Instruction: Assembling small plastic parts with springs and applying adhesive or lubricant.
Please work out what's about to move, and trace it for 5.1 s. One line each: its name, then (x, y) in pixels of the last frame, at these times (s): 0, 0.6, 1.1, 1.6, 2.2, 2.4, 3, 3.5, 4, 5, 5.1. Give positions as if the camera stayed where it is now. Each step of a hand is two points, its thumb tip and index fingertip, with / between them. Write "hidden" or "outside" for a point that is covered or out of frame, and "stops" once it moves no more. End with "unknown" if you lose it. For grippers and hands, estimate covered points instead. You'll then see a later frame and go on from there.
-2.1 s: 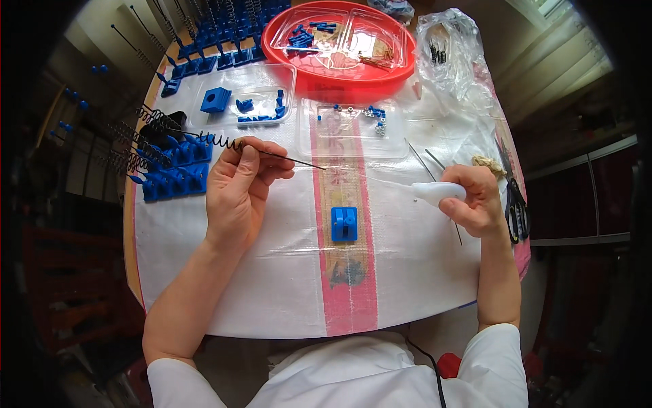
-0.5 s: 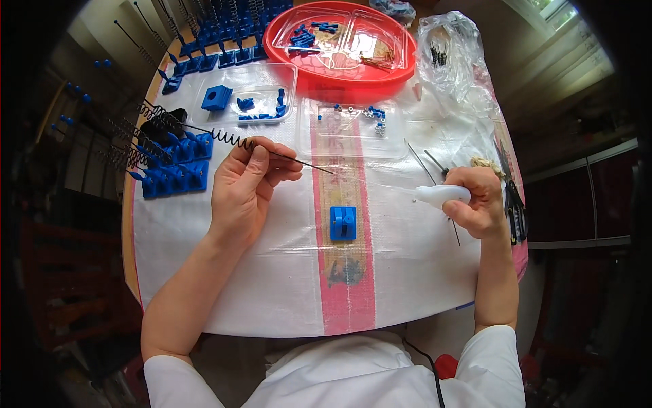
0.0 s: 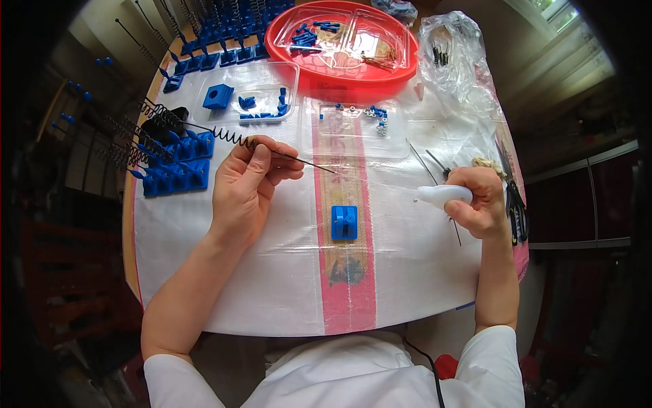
black coiled spring wire: hidden hidden (233, 137) (233, 137) (232, 137) (232, 137) (233, 136) (233, 136) (240, 136) (268, 84) (270, 82)
white glue bottle: (446, 195) (447, 195) (447, 196) (446, 196) (446, 196) (447, 196) (447, 196) (460, 189) (496, 127) (449, 117) (447, 116)
right hand: (449, 204)/(451, 199) (450, 205)/(451, 200) (450, 205)/(452, 200) (449, 206)/(451, 201) (449, 205)/(451, 201) (450, 205)/(452, 200) (449, 205)/(452, 200) (466, 196)/(462, 188) (501, 134)/(488, 123) (443, 128)/(447, 121) (442, 128)/(446, 121)

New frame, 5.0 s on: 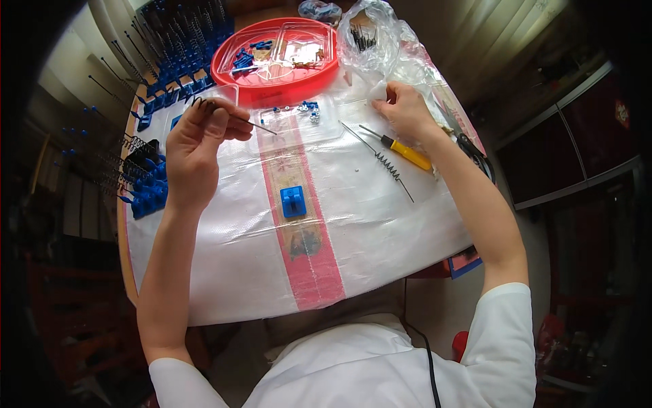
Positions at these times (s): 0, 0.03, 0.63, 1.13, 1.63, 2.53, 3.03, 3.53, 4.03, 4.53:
black coiled spring wire: (202, 103) (203, 102) (220, 74) (209, 70) (206, 72) (226, 51) (229, 51) (232, 51) stops
small blue bead cap: (262, 121) (262, 121) (262, 121) (262, 121) (266, 120) (276, 117) stops
left hand: (221, 114)/(234, 112) (223, 110)/(236, 109) (243, 95)/(252, 97) (228, 86)/(238, 89) (222, 85)/(232, 89) (244, 66)/(253, 67) (243, 65)/(258, 63) (245, 66)/(260, 63) stops
right hand: (376, 104)/(380, 97) (376, 104)/(380, 97) (372, 107)/(373, 102) (273, 119)/(264, 115) (268, 119)/(266, 114) (286, 115)/(275, 117) (287, 112)/(269, 113) stops

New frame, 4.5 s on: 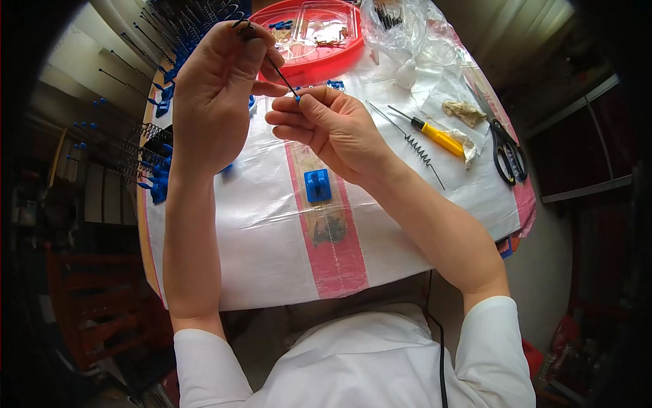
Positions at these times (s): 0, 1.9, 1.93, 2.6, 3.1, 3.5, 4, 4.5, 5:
black coiled spring wire: (246, 29) (251, 29) (251, 29) (254, 30) (253, 28) (255, 29) (255, 29) (256, 28) (265, 29)
left hand: (260, 45)/(276, 39) (263, 47)/(280, 45) (263, 47)/(281, 45) (268, 49)/(283, 47) (267, 47)/(282, 46) (267, 48)/(284, 48) (269, 49)/(283, 47) (269, 48)/(284, 48) (278, 55)/(290, 49)

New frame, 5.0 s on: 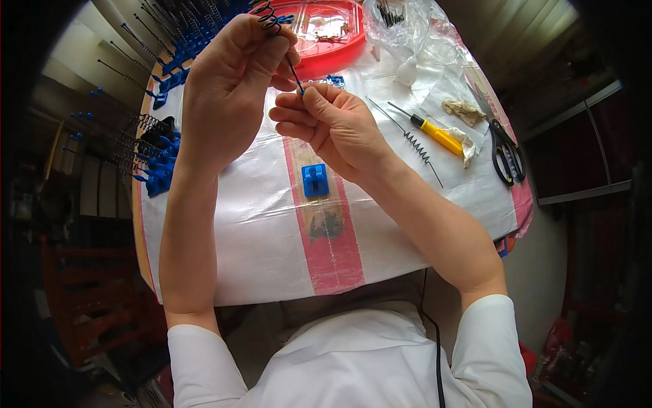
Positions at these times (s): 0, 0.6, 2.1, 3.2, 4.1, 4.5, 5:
black coiled spring wire: (268, 19) (272, 20) (252, 22) (248, 113) (261, 117) stops
small blue bead cap: (303, 92) (304, 93) (286, 91) (284, 162) stops
crumpled white tissue: (468, 147) (468, 147) (468, 147) (482, 131) (287, 157) stops
left hand: (280, 46)/(292, 41) (283, 48)/(296, 42) (267, 37)/(275, 29) (266, 139)/(269, 133) (276, 143)/(277, 137) stops
right hand: (313, 83)/(292, 91) (315, 83)/(294, 93) (356, 56)/(357, 51) (485, 122)/(487, 124) (306, 151)/(298, 144) (302, 154)/(294, 147) (301, 155)/(297, 147)

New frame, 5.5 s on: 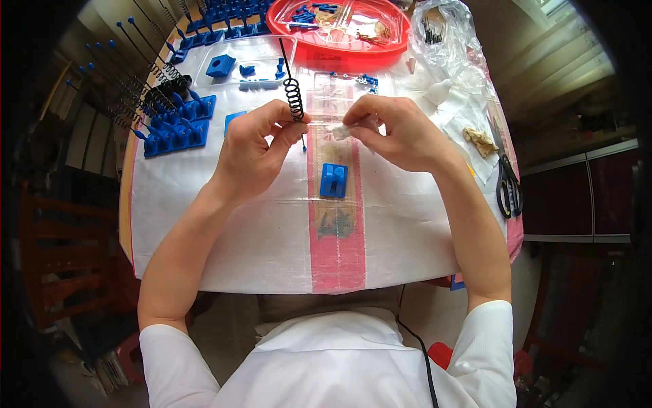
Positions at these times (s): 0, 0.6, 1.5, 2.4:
black coiled spring wire: (293, 98) (281, 102) (297, 101) (288, 118)
crumpled white tissue: (341, 132) (509, 148) (484, 166) (484, 166)
right hand: (357, 128)/(353, 120) (511, 151)/(514, 146) (408, 110)/(414, 105) (400, 130)/(404, 128)

